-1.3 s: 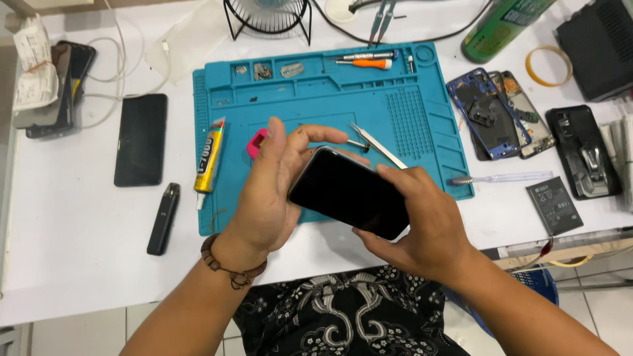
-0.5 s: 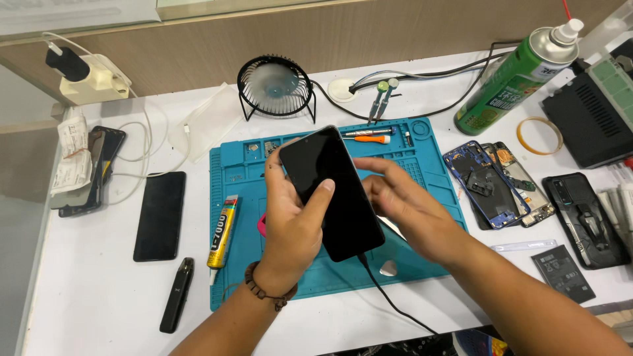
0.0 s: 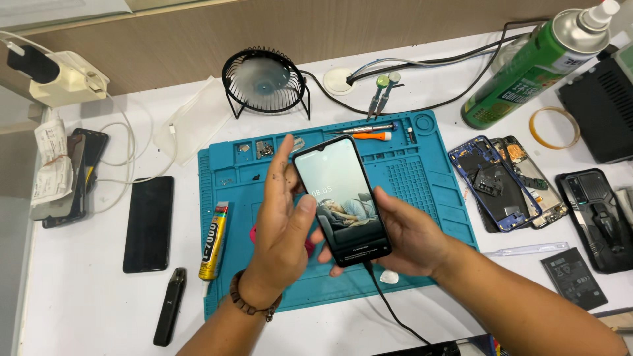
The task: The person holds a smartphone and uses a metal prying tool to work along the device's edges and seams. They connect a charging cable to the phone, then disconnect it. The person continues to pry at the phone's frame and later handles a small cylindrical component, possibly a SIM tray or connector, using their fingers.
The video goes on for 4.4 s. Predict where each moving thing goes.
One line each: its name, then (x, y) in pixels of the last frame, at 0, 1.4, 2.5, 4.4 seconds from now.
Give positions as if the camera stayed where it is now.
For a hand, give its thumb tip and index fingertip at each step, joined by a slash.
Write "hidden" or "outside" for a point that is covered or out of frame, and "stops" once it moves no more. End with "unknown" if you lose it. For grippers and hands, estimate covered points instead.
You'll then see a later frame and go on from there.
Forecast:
light blue smartphone: (341, 202) (362, 196) (452, 161) (420, 115)
black charging cable: (388, 305) (382, 255) hidden hidden
left hand: (310, 203)/(290, 148) (373, 262)/(364, 264) (395, 117)/outside (381, 290)/(375, 277)
right hand: (378, 193)/(318, 216) (403, 208)/(331, 202) (475, 161)/(456, 130) (414, 156)/(416, 88)

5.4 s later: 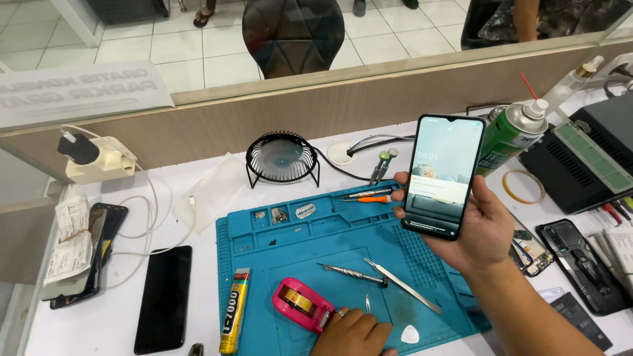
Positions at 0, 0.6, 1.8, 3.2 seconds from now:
light blue smartphone: (443, 176) (442, 178) (612, 53) (534, 161)
left hand: outside/(388, 336) outside/(383, 339) outside/(388, 332) (488, 244)/(500, 115)
right hand: (479, 183)/(421, 165) (475, 186)/(421, 170) (576, 76)/(614, 62) (566, 203)/(507, 135)

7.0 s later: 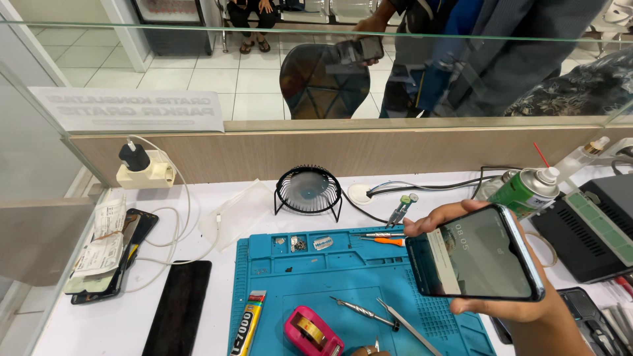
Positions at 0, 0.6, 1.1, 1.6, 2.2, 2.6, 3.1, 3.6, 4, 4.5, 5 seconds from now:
light blue smartphone: (473, 255) (483, 233) (489, 184) (516, 134) (505, 130) (506, 133) (508, 139) (542, 151) (583, 185) (567, 191) (572, 194)
right hand: (457, 311)/(470, 210) (481, 292)/(477, 182) (538, 191)/(459, 167) (557, 136)/(495, 119) (548, 136)/(484, 112) (547, 137)/(485, 119) (547, 147)/(492, 120) (577, 165)/(520, 136) (618, 206)/(570, 164) (594, 214)/(558, 176) (596, 218)/(567, 184)

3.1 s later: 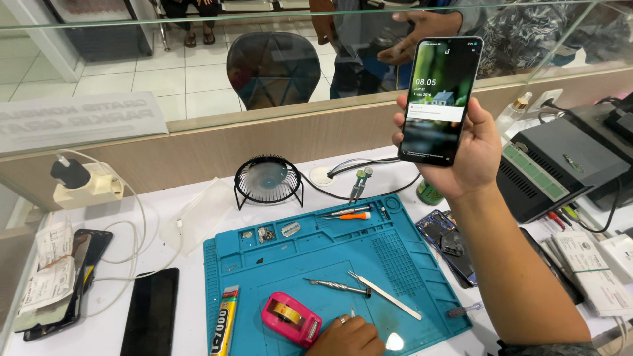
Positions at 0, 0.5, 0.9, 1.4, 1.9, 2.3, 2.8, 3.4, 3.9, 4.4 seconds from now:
light blue smartphone: (439, 101) (468, 109) (508, 134) (495, 142) (497, 144) (493, 141) (489, 118) (481, 117) (478, 119) (473, 122)
left hand: outside/(377, 355) (386, 352)/outside (427, 335)/(436, 288) (450, 259)/(468, 203) (452, 260)/(464, 202) (448, 326)/(462, 275) (407, 327)/(399, 332) (406, 333)/(398, 332) stops
right hand: (471, 104)/(424, 85) (497, 117)/(450, 97) (535, 148)/(496, 118) (517, 158)/(487, 130) (517, 161)/(493, 135) (510, 159)/(491, 133) (488, 136)/(488, 111) (472, 147)/(481, 112) (445, 157)/(498, 113) (438, 163)/(496, 117)

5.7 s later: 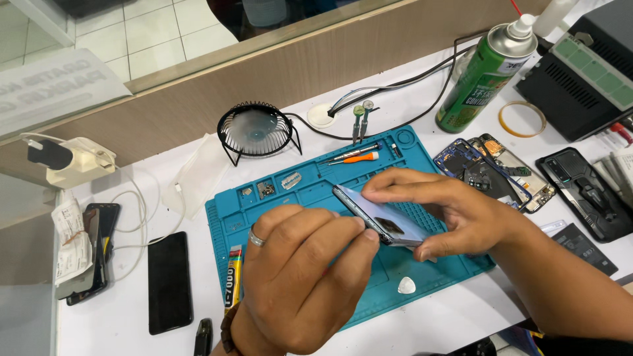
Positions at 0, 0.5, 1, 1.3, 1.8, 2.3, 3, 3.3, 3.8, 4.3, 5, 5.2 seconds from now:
light blue smartphone: (386, 218) (381, 214) (379, 215) (366, 222) (343, 285) (355, 296) (362, 294) (358, 289) (352, 291) (349, 281) (353, 277) (354, 277)
left hand: (361, 253)/(370, 245) (348, 253)/(358, 240) (347, 240)/(351, 255) (346, 243)/(349, 245) (380, 319)/(343, 256) (385, 305)/(357, 286) (393, 298)/(360, 289) (393, 302)/(356, 279) (361, 309)/(354, 276) (352, 291)/(353, 274) (352, 284)/(350, 272) (352, 285)/(351, 273)
right hand: (423, 263)/(370, 203) (417, 259)/(370, 198) (414, 262)/(366, 202) (406, 261)/(357, 207) (368, 307)/(329, 268) (367, 268)/(374, 256) (371, 262)/(365, 259) (371, 260)/(374, 257) (376, 260)/(378, 258) (406, 263)/(406, 261) (386, 275)/(378, 264) (386, 269)/(381, 273)

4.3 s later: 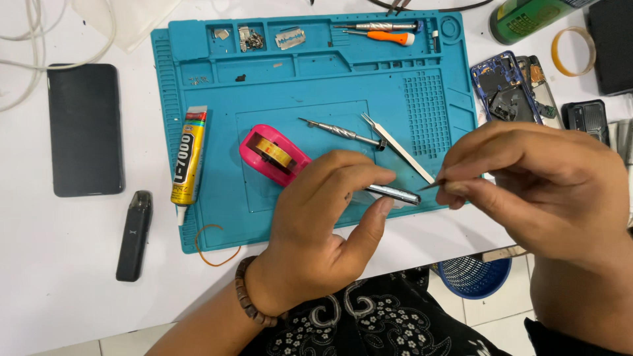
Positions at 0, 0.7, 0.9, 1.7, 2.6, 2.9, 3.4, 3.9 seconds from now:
light blue smartphone: (384, 192) (385, 187) (385, 187) (382, 189) (387, 194) (389, 195) (394, 196) (399, 198)
right hand: (455, 185)/(455, 182) (429, 194)/(426, 178) (430, 186)/(423, 190) (424, 195)/(413, 195) (430, 203)/(413, 200) (435, 211)/(418, 199) (441, 213)/(424, 204) (447, 219)/(435, 208)

